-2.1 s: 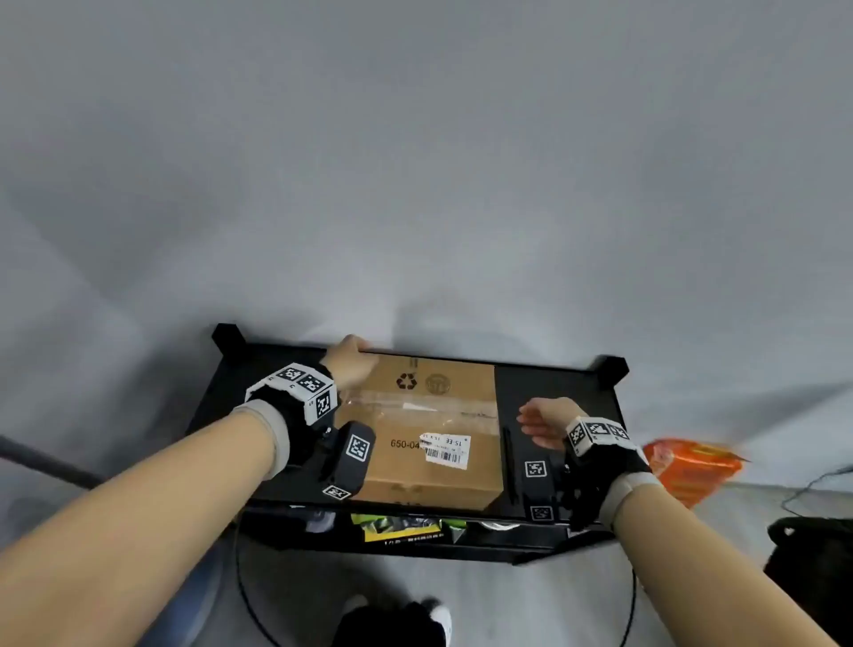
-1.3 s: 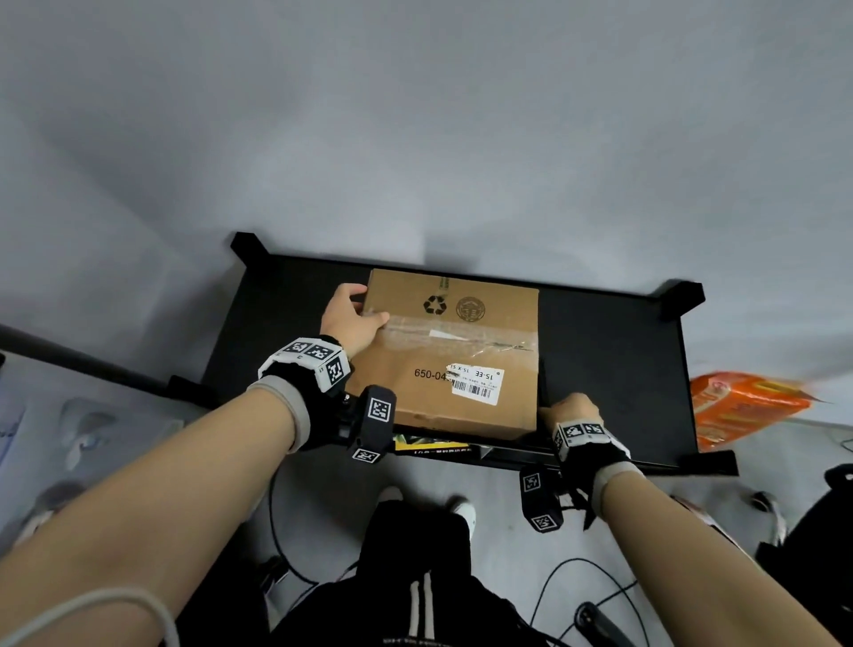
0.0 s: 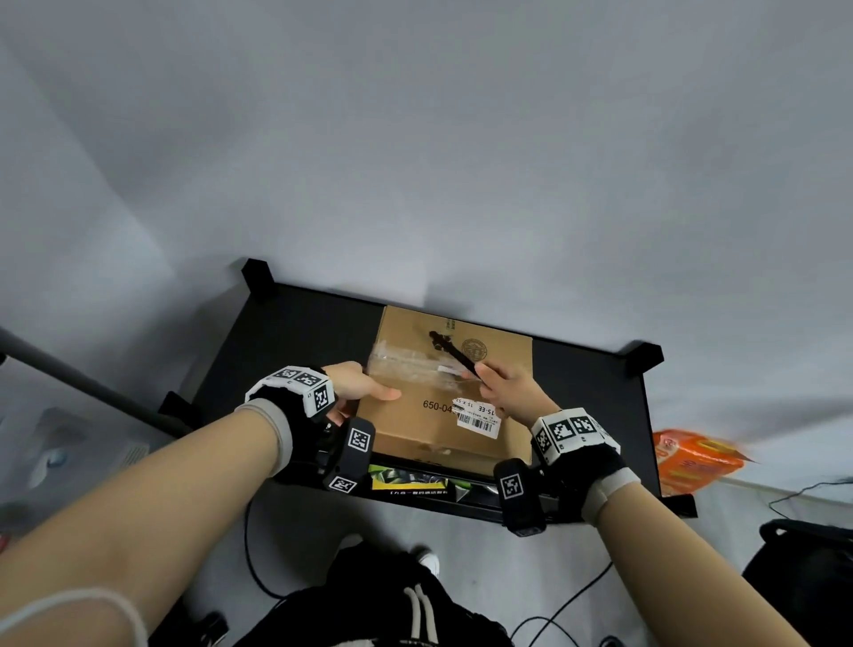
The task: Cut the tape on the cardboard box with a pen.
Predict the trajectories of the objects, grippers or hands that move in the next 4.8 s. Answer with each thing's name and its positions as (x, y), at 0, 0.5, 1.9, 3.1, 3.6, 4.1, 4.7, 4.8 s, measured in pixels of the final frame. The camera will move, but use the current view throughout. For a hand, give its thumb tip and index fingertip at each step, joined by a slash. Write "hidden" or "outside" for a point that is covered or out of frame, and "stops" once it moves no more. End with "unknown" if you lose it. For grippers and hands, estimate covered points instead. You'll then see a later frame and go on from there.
black pen: (465, 360) (432, 358) (444, 360) (421, 354) (451, 366) (497, 379) (574, 404) (575, 403)
left hand: (406, 402)/(382, 396) (400, 401)/(375, 396) (403, 403)/(371, 379) (401, 404)/(381, 392) (403, 405)/(387, 394) (410, 402)/(379, 386) (409, 404)/(370, 377) (405, 404)/(368, 358)
right hand: (478, 362)/(465, 381) (453, 362)/(442, 359) (465, 355)/(457, 358) (437, 347)/(429, 354) (470, 361)/(462, 371) (517, 380)/(509, 381) (595, 407)/(587, 405) (597, 406)/(588, 403)

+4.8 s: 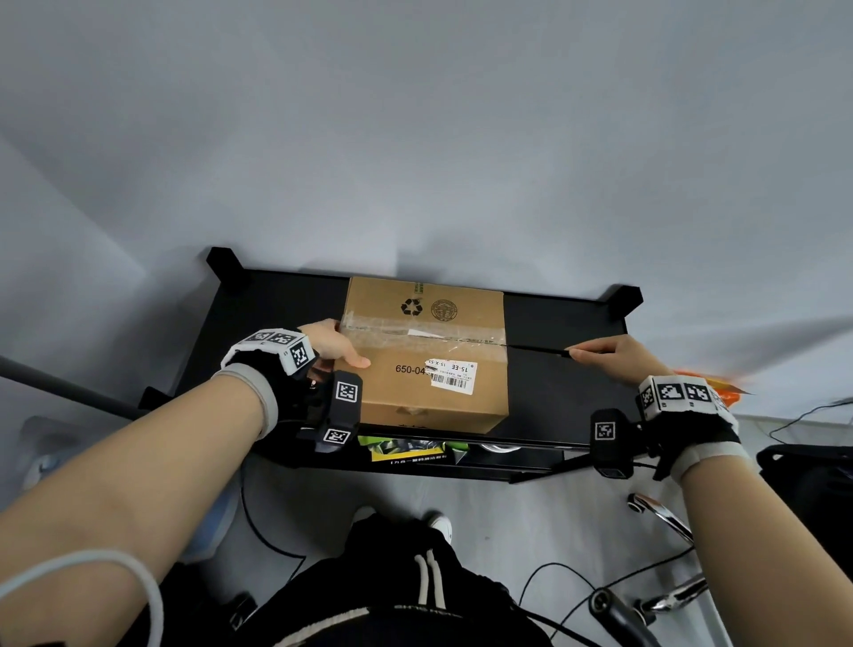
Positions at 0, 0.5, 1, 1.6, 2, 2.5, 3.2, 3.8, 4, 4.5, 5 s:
black pen: (549, 351) (569, 352) (543, 355) (559, 389) (541, 317) (353, 297) (293, 332) (296, 329) (300, 329) (297, 355) (277, 289)
left hand: (377, 371)/(340, 332) (415, 323)/(409, 303) (484, 374)/(465, 342) (473, 385)/(462, 339) (475, 331)/(463, 329) (360, 293)/(381, 307) (296, 328)/(297, 348) (297, 323)/(304, 342) (300, 326)/(306, 344) (298, 352)/(301, 371) (272, 281)/(282, 307)
right hand: (570, 351)/(563, 350) (578, 359)/(579, 366) (555, 359)/(547, 370) (574, 389)/(563, 398) (540, 331)/(542, 348) (375, 318)/(360, 330) (419, 327)/(410, 324) (420, 342)/(425, 327) (420, 343)/(425, 326) (419, 341)/(423, 322) (430, 325)/(430, 309)

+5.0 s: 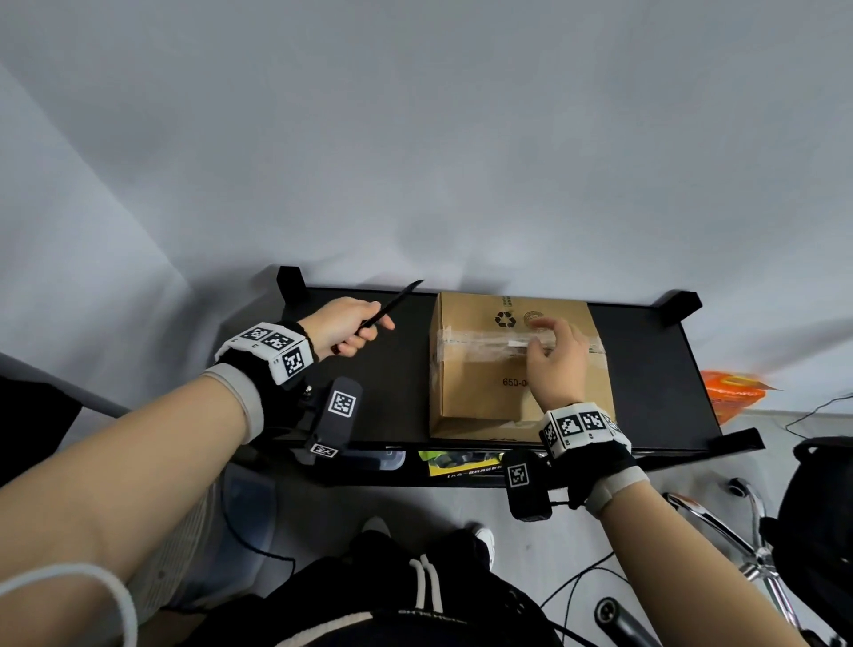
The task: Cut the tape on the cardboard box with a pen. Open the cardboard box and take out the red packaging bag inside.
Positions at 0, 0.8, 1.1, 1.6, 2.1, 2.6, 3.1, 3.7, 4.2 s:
brown cardboard box: (518, 365) (518, 365) (518, 365) (532, 369) (529, 366) (529, 401) (524, 380) (507, 364) (508, 375)
black pen: (386, 308) (594, 304) (683, 293) (612, 391) (612, 391) (612, 391) hidden hidden hidden
left hand: (377, 300)/(391, 326) (593, 320)/(617, 283) (616, 294)/(626, 273) (482, 299)/(502, 297) (432, 305)/(430, 302) (499, 432)/(488, 442) (527, 415)/(481, 348) (440, 361)/(433, 321) (456, 369)/(414, 333)
right hand: (535, 339)/(531, 323) (598, 301)/(580, 314) (679, 288)/(670, 300) (605, 392)/(620, 407) (624, 361)/(617, 376) (599, 429)/(593, 449) (585, 400)/(589, 402) (564, 389)/(572, 332) (615, 378)/(625, 368)

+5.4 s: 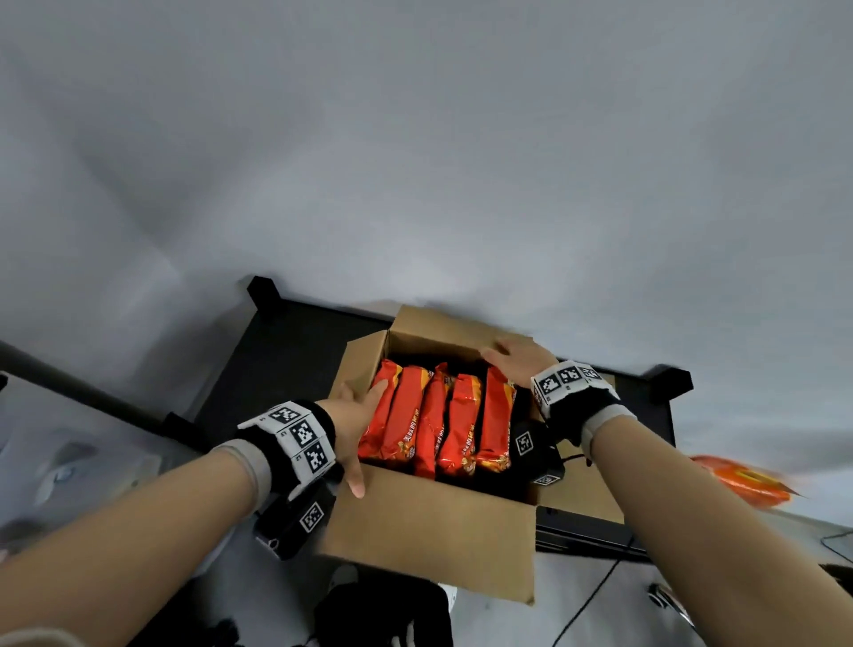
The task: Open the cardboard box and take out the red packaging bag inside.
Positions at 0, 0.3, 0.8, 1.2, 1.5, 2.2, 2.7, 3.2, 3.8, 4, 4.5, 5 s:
brown cardboard box: (446, 440) (448, 435) (449, 430) (451, 426) (451, 426) (451, 426) (451, 426) (451, 426) (451, 426) (456, 421) (462, 443) (454, 439)
red instant noodle bag: (497, 419) (497, 419) (513, 416) (505, 356) (402, 303) (293, 281) (294, 281) (292, 272) stops
red instant noodle bag: (461, 424) (461, 424) (461, 424) (461, 424) (461, 424) (455, 421) (462, 429) (493, 402) (421, 293) (378, 206) (392, 249) (402, 291)
left hand: (360, 491)/(383, 373) (358, 494)/(384, 372) (366, 488)/(381, 356) (455, 361)/(445, 269) (392, 287)/(393, 254) (282, 286)/(280, 263) (284, 281)/(274, 261) (239, 241)/(243, 224) (390, 280)/(405, 246) (344, 213)/(343, 178) (365, 246)/(363, 214) (377, 291)/(375, 269)
right hand: (480, 350)/(497, 339) (499, 343)/(501, 334) (504, 411)/(528, 379) (518, 345)/(502, 291) (434, 267)/(433, 238) (443, 405)/(471, 419) (443, 422)/(464, 427) (492, 393)/(507, 387) (452, 247)/(447, 246) (489, 291)/(500, 268) (495, 341)/(495, 336) (460, 286)/(494, 329)

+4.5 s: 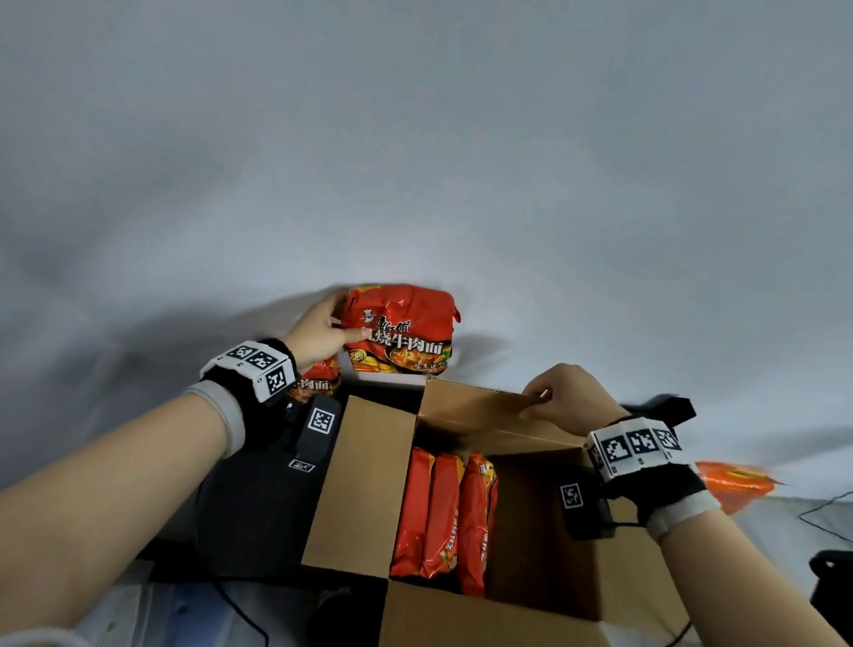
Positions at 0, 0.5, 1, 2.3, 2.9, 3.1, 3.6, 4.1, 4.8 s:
brown cardboard box: (493, 518) (486, 517) (488, 523) (488, 523) (488, 523) (488, 523) (485, 521) (433, 545) (429, 543)
red instant noodle bag: (399, 330) (407, 362) (401, 360) (387, 372) stops
red instant noodle bag: (477, 523) (477, 523) (477, 523) (475, 533) (539, 482) (547, 436) (578, 296) (480, 377) (477, 391)
left hand: (373, 333)/(363, 296) (384, 371)/(376, 345) (375, 364)/(371, 352) (425, 459)/(434, 459) (482, 470)/(490, 424) (503, 448)/(511, 408) (440, 409)/(445, 384) (380, 428)/(391, 419) (360, 442)/(373, 443)
right hand: (522, 415)/(520, 408) (484, 368)/(519, 402) (433, 362)/(439, 366) (460, 522)/(479, 533) (559, 474)/(547, 462) (565, 427)/(550, 404) (608, 308)/(599, 270) (498, 375)/(486, 358) (490, 384)/(484, 371)

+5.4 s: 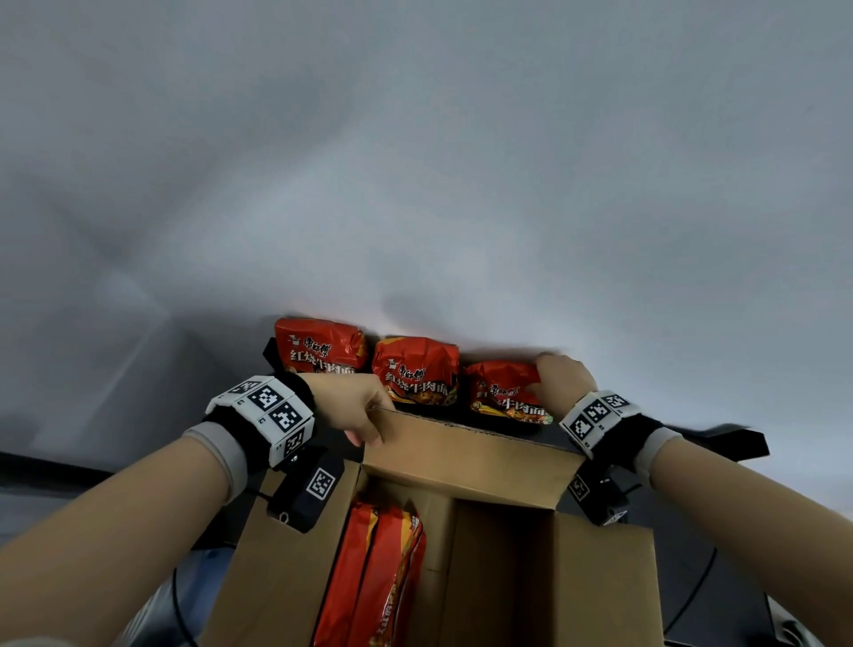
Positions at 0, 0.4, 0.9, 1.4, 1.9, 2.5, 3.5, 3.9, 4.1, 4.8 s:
brown cardboard box: (446, 550) (446, 550) (446, 549) (446, 549) (451, 563) (452, 559) (444, 559) (459, 557) (462, 554) (464, 551)
red instant noodle bag: (392, 578) (392, 578) (392, 578) (392, 578) (392, 578) (438, 595) (732, 385) (656, 427) (634, 427) (623, 429)
left hand: (378, 443)/(395, 441) (384, 442)/(396, 441) (385, 444)/(396, 442) (386, 440)/(398, 439) (391, 433)/(407, 421) (391, 433)/(408, 412) (422, 424)/(434, 413) (443, 435)/(447, 427) stops
right hand: (531, 385)/(536, 371) (550, 390)/(567, 372) (557, 392)/(543, 363) (562, 376)/(583, 368) (397, 536)/(442, 552) (431, 557)/(469, 575) (759, 379)/(749, 356) (674, 425)/(660, 394) (640, 416)/(639, 392) (648, 401)/(640, 391)

